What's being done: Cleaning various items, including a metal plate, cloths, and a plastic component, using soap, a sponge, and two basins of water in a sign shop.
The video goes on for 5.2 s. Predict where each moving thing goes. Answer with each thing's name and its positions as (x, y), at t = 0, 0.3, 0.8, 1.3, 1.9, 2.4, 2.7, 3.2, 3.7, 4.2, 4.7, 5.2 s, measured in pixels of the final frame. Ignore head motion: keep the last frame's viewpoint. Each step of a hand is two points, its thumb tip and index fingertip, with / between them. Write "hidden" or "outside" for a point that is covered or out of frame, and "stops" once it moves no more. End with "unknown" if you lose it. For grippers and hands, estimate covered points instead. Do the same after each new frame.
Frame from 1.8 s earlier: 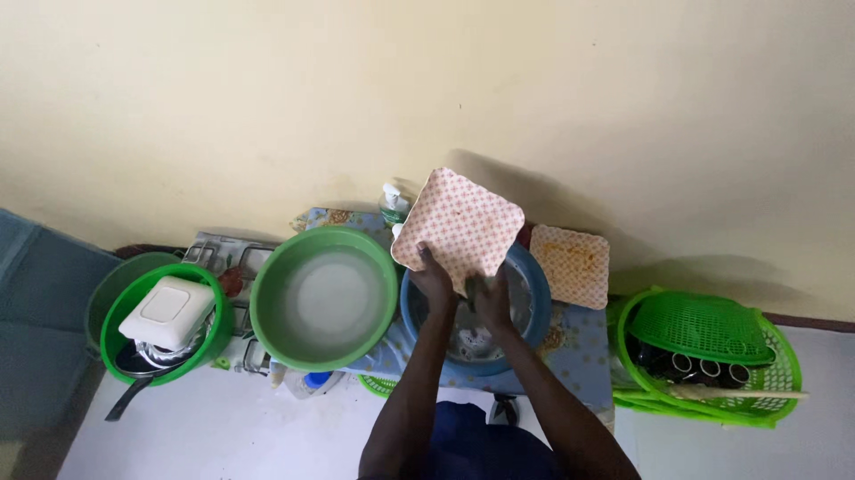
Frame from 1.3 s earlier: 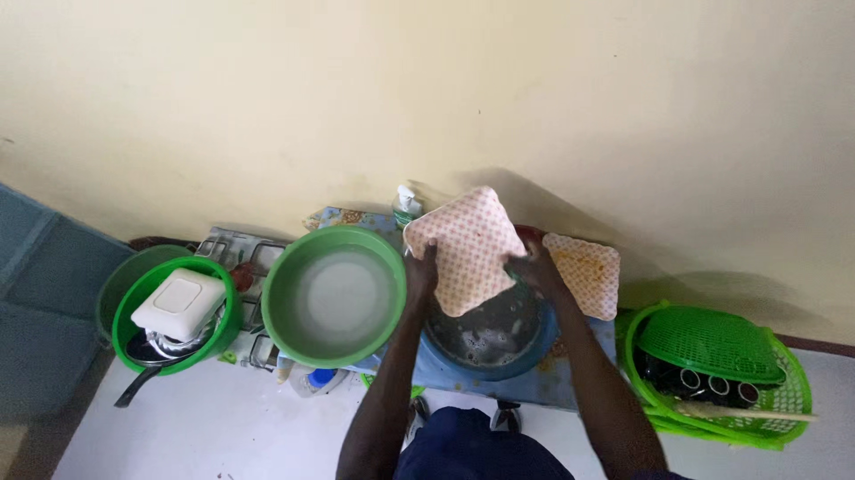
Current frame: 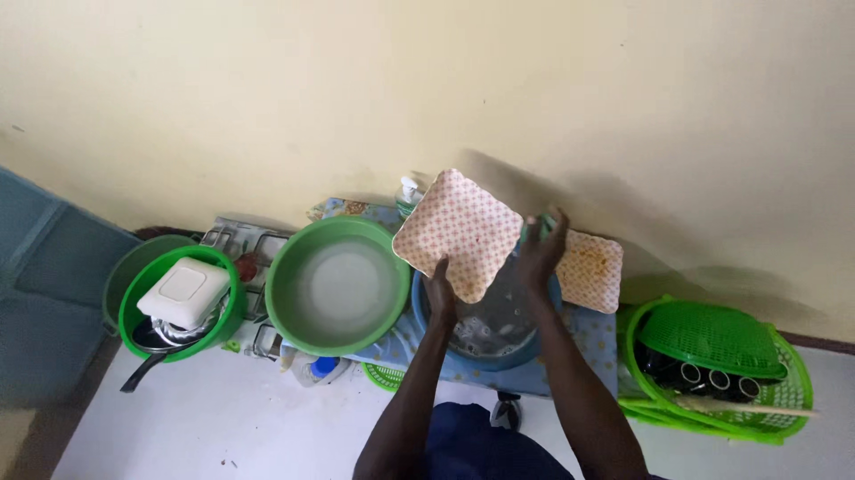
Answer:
square plate with pink pattern: (457, 233) (465, 231) (467, 237) (485, 269) (498, 288) (487, 284) (479, 277) (473, 290) (471, 290) (478, 289) (487, 291) (492, 311)
green scouring sponge: (540, 227) (467, 252) (474, 271) (488, 246) (461, 259) (491, 245) (446, 278) (451, 295) (443, 280) (446, 252) (470, 248) (458, 248)
left hand: (456, 235)/(437, 249) (447, 271)/(433, 254) (432, 234)/(437, 242) (441, 250)/(459, 255) (437, 255)/(461, 260) (451, 257)/(456, 259) (428, 250)/(440, 248) (415, 253)/(431, 264) (433, 239)/(436, 244) (425, 243)/(442, 245) (458, 279)/(457, 266) (461, 278)/(464, 253)
right hand: (533, 216)/(556, 207) (451, 283)/(455, 256) (455, 310)/(461, 275) (453, 291)/(463, 258) (451, 303)/(442, 274) (465, 283)/(469, 251) (433, 317)/(424, 290) (442, 329)/(436, 296) (436, 313)/(427, 285) (439, 294)/(429, 265) (470, 257)/(467, 241) (461, 252)/(463, 235)

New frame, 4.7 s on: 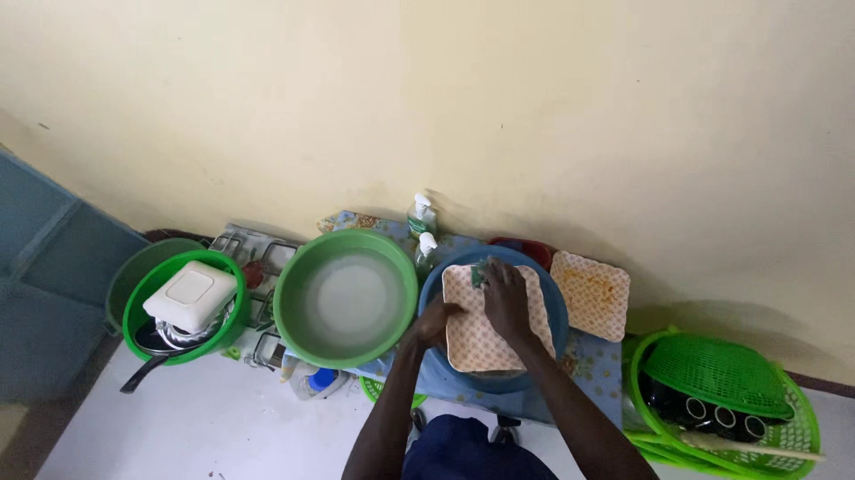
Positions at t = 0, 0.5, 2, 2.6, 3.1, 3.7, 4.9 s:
square plate with pink pattern: (497, 317) (501, 337) (459, 265) (485, 267) (471, 250) (465, 255) (485, 320)
green scouring sponge: (482, 273) (470, 272) (508, 287) (529, 266) (530, 267) (523, 259) (534, 313)
left hand: (469, 303)/(468, 290) (472, 303)/(476, 277) (434, 264)/(419, 250) (451, 264)/(445, 250) (443, 255)/(437, 256) (449, 265)/(444, 273) (467, 320)/(446, 309)
right hand: (482, 282)/(480, 266) (473, 276)/(475, 260) (509, 277)/(516, 284) (519, 271)/(521, 262) (522, 263)/(523, 266) (513, 256)/(520, 257) (533, 318)/(536, 306)

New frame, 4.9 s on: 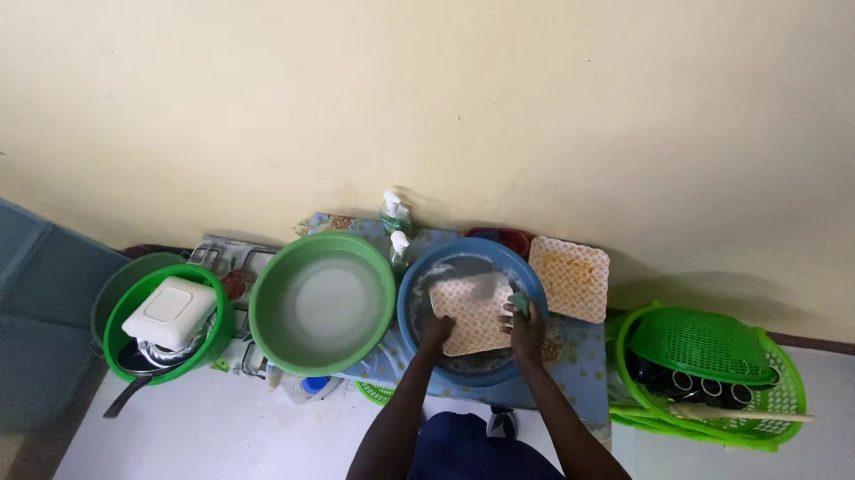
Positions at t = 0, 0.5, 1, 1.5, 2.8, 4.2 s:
square plate with pink pattern: (472, 313) (477, 308) (468, 307) (458, 272) (463, 299) (463, 285)
green scouring sponge: (518, 303) (527, 311) (516, 315) (497, 314) (458, 236) (462, 265)
left hand: (454, 314)/(433, 305) (456, 297)/(444, 276) (442, 302)/(436, 304) (441, 258)/(444, 253) (446, 286)/(442, 296) (422, 273)/(436, 275)
right hand: (518, 308)/(520, 295) (522, 313)/(522, 304) (508, 321)/(509, 316) (491, 318)/(496, 313) (448, 244)/(440, 223) (491, 260)/(499, 244)

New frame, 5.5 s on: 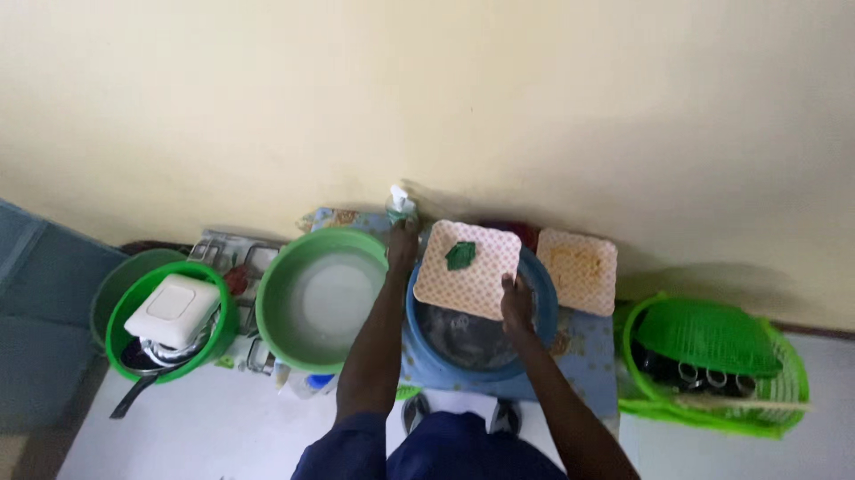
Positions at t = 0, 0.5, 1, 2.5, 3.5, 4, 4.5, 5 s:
square plate with pink pattern: (468, 268) (484, 269) (498, 289) (487, 285) (497, 272) (490, 262) (475, 249) (474, 245)
green scouring sponge: (460, 255) (460, 255) (477, 288) (500, 281) (492, 255) (484, 256) (490, 281) (482, 282)
left hand: (410, 217)/(410, 217) (454, 263)/(451, 257) (472, 285)/(455, 281) (455, 277)/(459, 276) (451, 261)/(464, 259) (468, 251)/(477, 251) (431, 238)/(454, 243) (438, 229)/(443, 249)
right hand: (506, 270)/(510, 268) (525, 266)/(522, 271) (484, 284)/(478, 272) (510, 265)/(503, 249) (465, 288)/(478, 253) (462, 294)/(474, 257) (466, 313)/(477, 279) (494, 307)/(477, 286)

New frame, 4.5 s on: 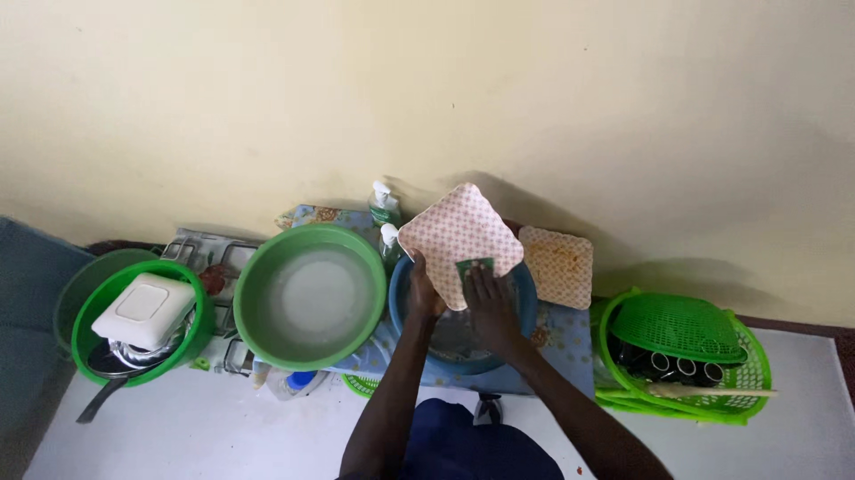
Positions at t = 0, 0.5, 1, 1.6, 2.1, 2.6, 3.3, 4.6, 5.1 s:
square plate with pink pattern: (460, 244) (460, 239) (459, 235) (456, 244) (443, 244) (454, 241) (456, 249) (445, 237) (443, 230)
green scouring sponge: (476, 272) (467, 274) (462, 286) (493, 254) (490, 251) (489, 269) (506, 254) (467, 280) (476, 265)
left hand: (416, 233)/(439, 238) (425, 223)/(428, 244) (428, 226)/(428, 245) (425, 231)/(428, 250) (419, 240)/(412, 254) (437, 255)/(416, 265) (431, 250)/(416, 247) (429, 252)/(412, 269) (428, 247)/(419, 252)
right hand: (451, 307)/(462, 273) (478, 301)/(461, 281) (470, 305)/(459, 293) (495, 277)/(485, 265) (486, 264)/(500, 242) (484, 264)/(496, 270) (501, 252)/(497, 246) (460, 275)/(458, 284) (472, 260)/(467, 267)

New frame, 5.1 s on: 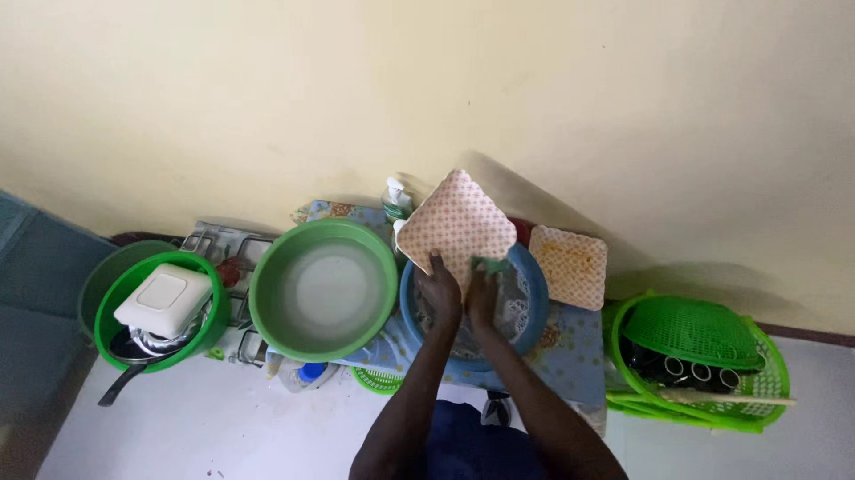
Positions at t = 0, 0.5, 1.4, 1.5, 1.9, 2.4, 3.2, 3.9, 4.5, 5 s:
square plate with pink pattern: (456, 231) (469, 236) (481, 232) (482, 224) (442, 246) (459, 236) (457, 237) (459, 245) (480, 276) (485, 254)
green scouring sponge: (488, 267) (532, 232) (527, 253) (524, 257) (479, 282) (521, 228) (482, 280) (513, 240) (515, 231) (498, 291)
left hand: (439, 246)/(431, 252) (461, 244)/(437, 252) (461, 243)/(459, 236) (465, 240)/(459, 230) (423, 257)/(404, 274) (442, 236)/(423, 245) (438, 250)/(411, 254) (431, 243)/(426, 249) (459, 265)/(444, 267) (454, 254)/(460, 258)
right hand: (483, 261)/(479, 268) (530, 225)/(536, 224) (522, 249)/(520, 251) (511, 255)/(513, 261) (472, 275)/(471, 273) (513, 224)/(517, 218) (467, 268)/(482, 268) (507, 240)/(507, 230) (509, 226)/(504, 228) (514, 257)/(504, 269)

